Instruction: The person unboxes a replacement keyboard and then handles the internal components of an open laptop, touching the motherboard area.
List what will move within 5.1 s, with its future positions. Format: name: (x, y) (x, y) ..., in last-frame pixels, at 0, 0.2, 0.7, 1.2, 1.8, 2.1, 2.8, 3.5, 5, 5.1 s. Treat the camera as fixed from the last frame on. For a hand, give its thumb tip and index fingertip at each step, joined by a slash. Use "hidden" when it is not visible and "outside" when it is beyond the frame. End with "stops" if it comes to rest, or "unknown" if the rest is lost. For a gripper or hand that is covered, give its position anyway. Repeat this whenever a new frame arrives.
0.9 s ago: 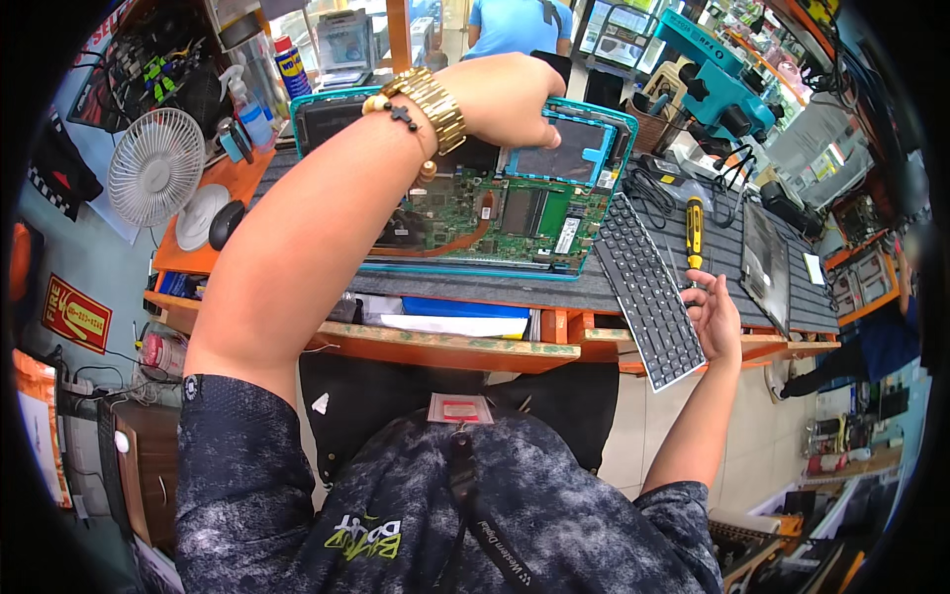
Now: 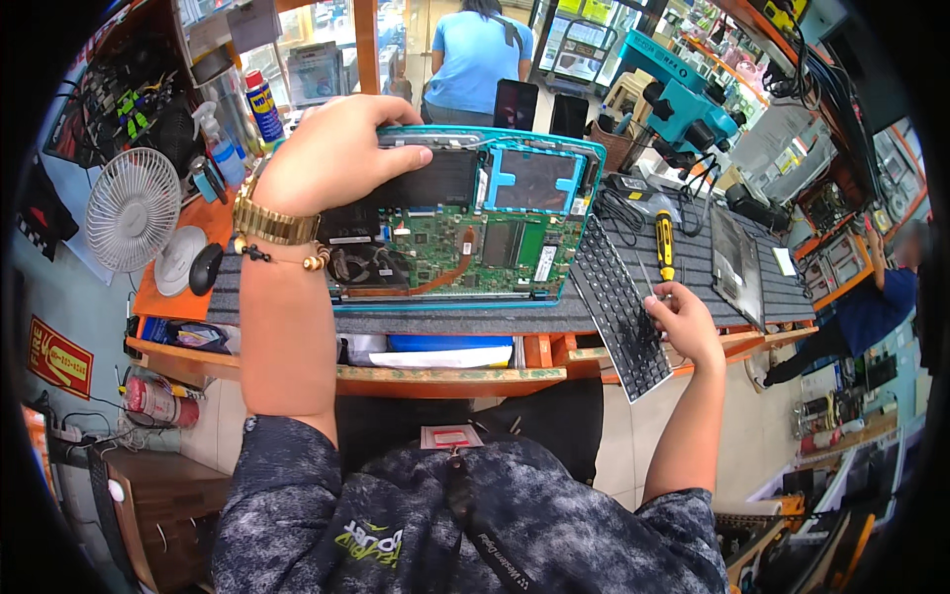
open teal laptop with exposed motherboard: (442, 218) (437, 214) (416, 216) (406, 219) (400, 223) stops
black replacement laptop keyboard: (619, 309) (616, 309) (563, 304) (536, 311) (500, 320) stops
left hand: (417, 156)/(403, 130) (396, 149)/(387, 124) (367, 151)/(363, 120) (383, 147)/(381, 122) (383, 152)/(380, 125) (385, 151)/(382, 124) (374, 136)/(371, 137) (381, 156)/(377, 126) (365, 141)/(358, 127) (367, 142)/(361, 133)
right hand: (650, 301)/(656, 298) (641, 299)/(656, 286) (561, 269)/(571, 242) (434, 223)/(428, 218) (446, 220)/(433, 220) (443, 227)/(433, 224) (437, 205)/(436, 200) (435, 223)/(439, 217) (438, 213)/(438, 207) (439, 213)/(438, 208)

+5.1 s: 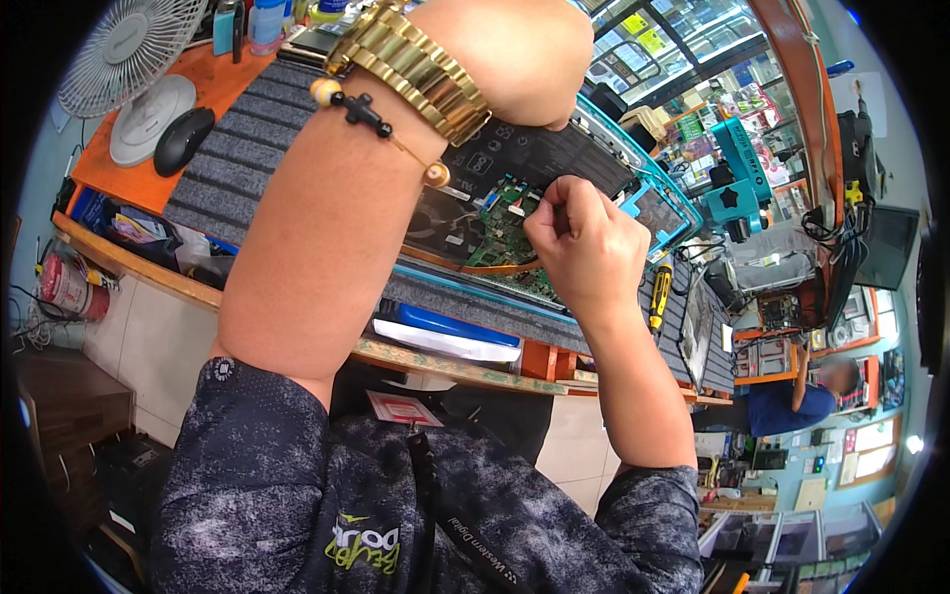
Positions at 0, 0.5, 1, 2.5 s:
left hand: (548, 93)/(537, 75) (542, 97)/(532, 91) stops

